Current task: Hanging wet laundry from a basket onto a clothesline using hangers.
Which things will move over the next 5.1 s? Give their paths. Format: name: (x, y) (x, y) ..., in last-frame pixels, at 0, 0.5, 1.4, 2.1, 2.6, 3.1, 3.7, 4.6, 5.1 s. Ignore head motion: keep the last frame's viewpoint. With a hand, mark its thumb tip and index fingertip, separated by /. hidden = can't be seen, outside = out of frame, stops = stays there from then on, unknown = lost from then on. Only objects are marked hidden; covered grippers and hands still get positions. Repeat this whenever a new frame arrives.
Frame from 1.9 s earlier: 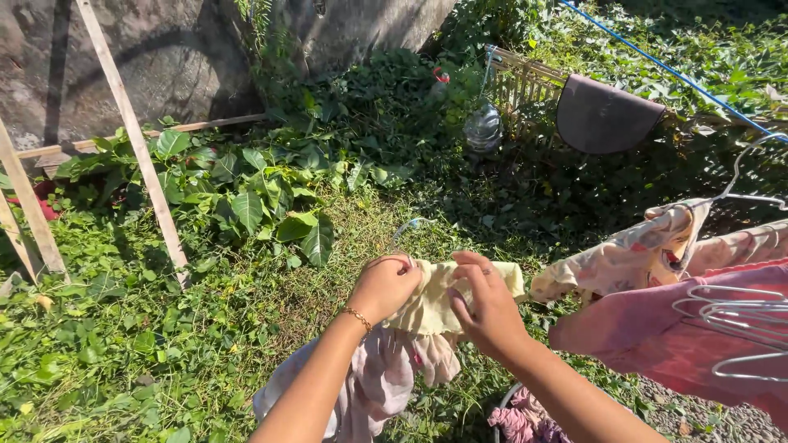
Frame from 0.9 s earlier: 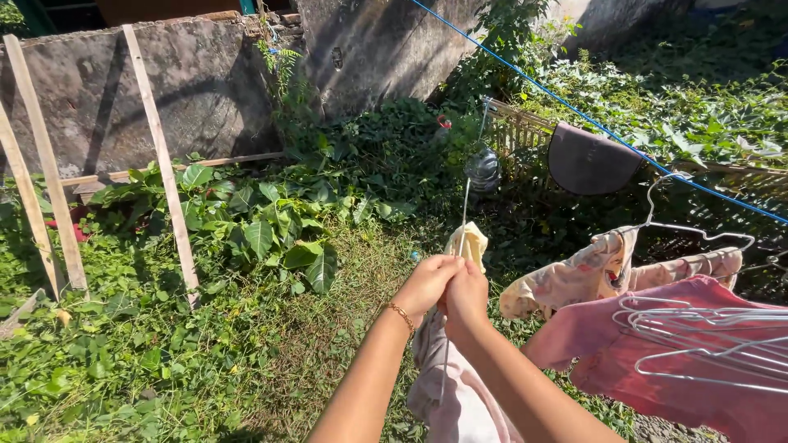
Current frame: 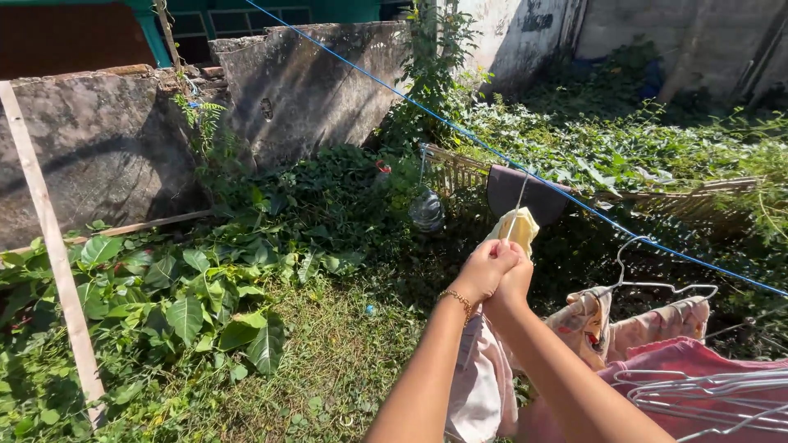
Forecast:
wire hanger with yellow and pale pink garments: (490, 326) (502, 300) (499, 299) (479, 298) (487, 294) stops
empty white wire hanger: hidden hidden hidden hidden hidden hidden hidden (782, 375) outside
left hand: (514, 252)/(513, 249) (543, 235)/(542, 239) (520, 255)/(514, 254) (453, 289)/(458, 287) (447, 408)/(453, 408) (430, 439)/(434, 437) (529, 326)/(534, 349) (643, 378)/(625, 362) (631, 389)/(622, 394)
right hand: (504, 240)/(493, 246) (538, 232)/(530, 240) (520, 266)/(506, 271) (522, 340)/(503, 333) outside outside (744, 422)/(712, 417) (692, 378)/(685, 384) outside

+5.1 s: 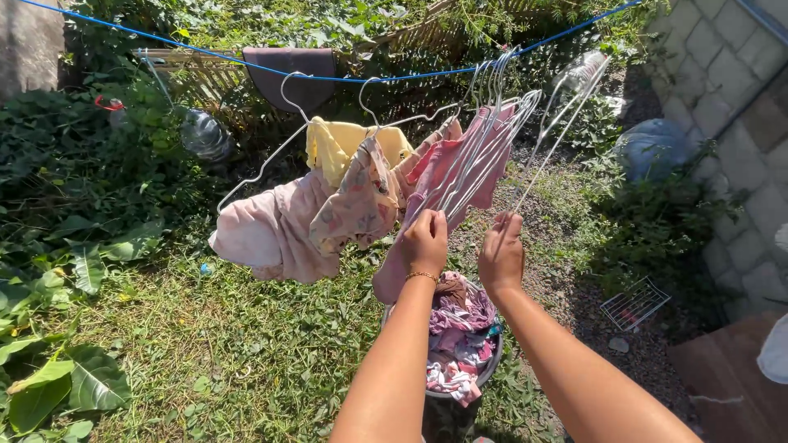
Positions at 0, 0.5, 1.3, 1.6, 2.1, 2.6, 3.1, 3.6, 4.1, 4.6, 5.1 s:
empty white wire hanger: (564, 121) (502, 288) (377, 432) outside (355, 438) (339, 388) (342, 397) outside outside outside outside
purple garment with black bow: (456, 320) (456, 320) (456, 320) (456, 320) (456, 320) (423, 336) (425, 338) (398, 366) outside (288, 425) outside
left hand: (441, 214)/(438, 221) (460, 326)/(445, 315) (347, 423)/(345, 426) (313, 424)/(304, 425) (308, 405)/(318, 405) (313, 392)/(318, 390) (308, 403)/(317, 401) (303, 416)/(313, 429) outside outside (174, 397)/(180, 408)
right hand: (495, 231)/(498, 222) (484, 362)/(492, 356) outside outside (390, 426)/(391, 417) (438, 366)/(429, 351) (434, 340)/(438, 335) (394, 323)/(396, 327) (285, 363)/(287, 371) (264, 309)/(278, 287) (309, 345)/(319, 317)

